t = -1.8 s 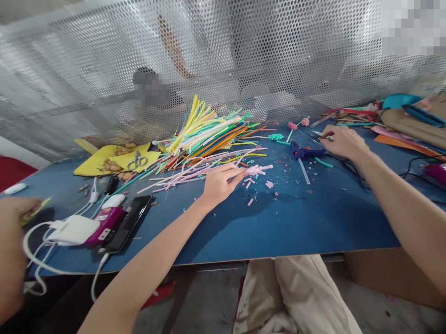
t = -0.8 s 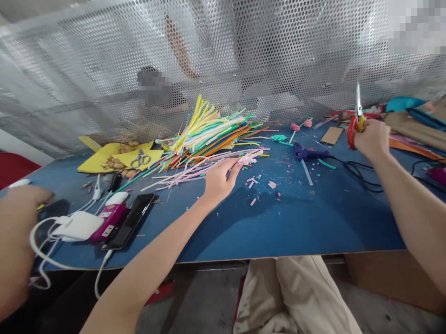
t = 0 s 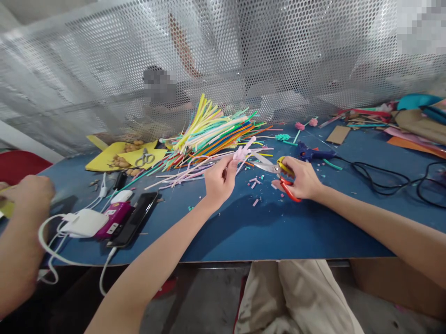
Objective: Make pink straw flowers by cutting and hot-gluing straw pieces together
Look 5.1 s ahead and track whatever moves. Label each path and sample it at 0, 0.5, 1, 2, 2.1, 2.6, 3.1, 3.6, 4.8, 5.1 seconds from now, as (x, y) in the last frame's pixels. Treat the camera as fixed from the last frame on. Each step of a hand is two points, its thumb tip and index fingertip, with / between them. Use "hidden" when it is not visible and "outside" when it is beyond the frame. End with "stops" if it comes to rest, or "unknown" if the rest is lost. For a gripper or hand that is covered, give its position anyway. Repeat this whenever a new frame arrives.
pink straw flower: (242, 153) (249, 157) (253, 158) (258, 160) (258, 160) (258, 161) (257, 160) (253, 157) (264, 171) (265, 172)
red and yellow handled scissors: (279, 172) (279, 172) (279, 172) (280, 172) (280, 171) (281, 172) (280, 172) (296, 151) (344, 147) (344, 147)
left hand: (235, 162)/(239, 160) (241, 165)/(244, 164) (245, 167)/(246, 166) (249, 169)/(251, 168) (249, 169)/(251, 167) (249, 170)/(250, 168) (249, 170)/(249, 166) (243, 165)/(244, 160) (256, 177)/(257, 168) (256, 179)/(260, 169)
right hand: (276, 183)/(286, 173) (275, 182)/(287, 175) (274, 183)/(287, 176) (274, 183)/(285, 175) (274, 182)/(286, 175) (277, 180)/(289, 177) (280, 179)/(290, 178) (286, 161)/(301, 164) (279, 180)/(279, 174) (276, 182)/(275, 179)

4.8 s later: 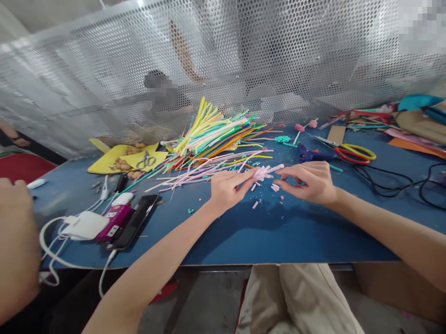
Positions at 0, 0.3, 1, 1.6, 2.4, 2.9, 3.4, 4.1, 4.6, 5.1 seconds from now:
left hand: (255, 180)/(257, 170) (256, 181)/(259, 172) (257, 181)/(261, 173) (252, 178)/(257, 171) (256, 181)/(255, 174) (259, 182)/(260, 173) (261, 184)/(262, 173) (259, 183)/(260, 177) (260, 183)/(261, 179) (257, 179)/(258, 174)
right hand: (278, 183)/(278, 177) (276, 184)/(274, 182) (280, 180)/(278, 178) (281, 177)/(280, 167) (278, 171)/(276, 170) (273, 175)/(275, 172) (274, 179)/(269, 179) (281, 175)/(277, 176) (271, 184)/(271, 175) (284, 165)/(285, 167)

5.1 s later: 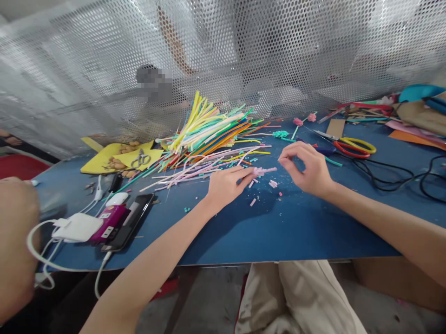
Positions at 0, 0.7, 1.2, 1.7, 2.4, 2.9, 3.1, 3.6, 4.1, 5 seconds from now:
pink straw flower: (260, 172) (229, 154) (255, 187) (256, 195) (254, 195) (253, 193) (251, 192) (249, 192) (252, 207) (262, 196)
left hand: (254, 176)/(255, 171) (226, 158)/(224, 162) (250, 178)/(252, 176) (256, 183)/(255, 175) (252, 176)/(254, 175) (246, 172)/(249, 173) (243, 171)/(246, 173) (241, 170)/(244, 171) (254, 180)/(254, 182) (266, 185)/(263, 183)
right hand: (282, 161)/(282, 163) (287, 157)/(287, 159) (284, 153)/(258, 174) (298, 147)/(259, 173) (304, 162)/(259, 178) (292, 197)/(255, 176) (290, 203)/(252, 174) (286, 209)/(253, 177) (273, 179)/(275, 189) (268, 181)/(274, 188)

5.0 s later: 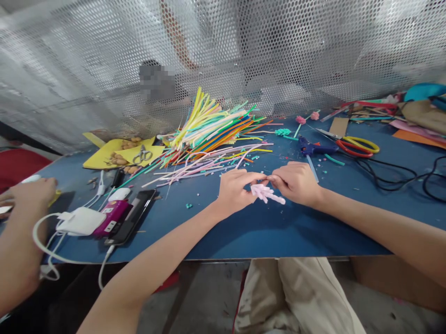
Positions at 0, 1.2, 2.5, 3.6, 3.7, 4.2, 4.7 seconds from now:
pink straw flower: (264, 193) (262, 190) (251, 160) (251, 162) (252, 162) (257, 165) (258, 166)
blue hot glue gun: (312, 148) (312, 148) (312, 148) (302, 157) (300, 159) (297, 165) (295, 167)
left hand: (268, 182)/(265, 180) (261, 178)/(262, 180) (248, 165)/(249, 158) (248, 165)/(248, 160) (249, 165)/(248, 161) (252, 170)/(253, 165) (254, 171)/(253, 165)
right hand: (270, 178)/(276, 185) (273, 171)/(276, 185) (336, 140)/(341, 134) (297, 169)/(297, 158) (294, 174)/(294, 162) (292, 178)/(301, 172) (290, 180)/(296, 173)

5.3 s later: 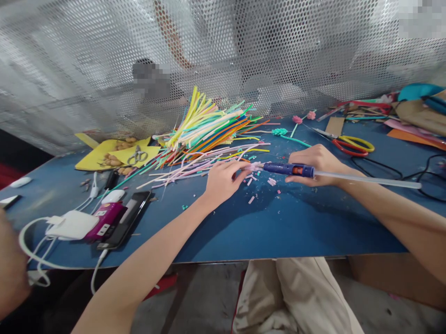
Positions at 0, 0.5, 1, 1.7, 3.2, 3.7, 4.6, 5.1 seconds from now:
blue hot glue gun: (291, 170) (292, 170) (291, 170) (292, 169) (320, 145) stops
left hand: (251, 171)/(251, 167) (252, 171)/(251, 167) (251, 171)/(251, 167) (252, 172)/(251, 168) (245, 165)/(244, 160) (244, 165)/(244, 159) (252, 172)/(251, 166) (256, 175)/(254, 169)
right hand: (287, 183)/(292, 174) (286, 183)/(296, 174) (287, 183)/(297, 175) (287, 181)/(297, 175) (266, 194)/(257, 190) (257, 205)/(258, 205) (286, 167)/(271, 167) (278, 169)/(273, 168)

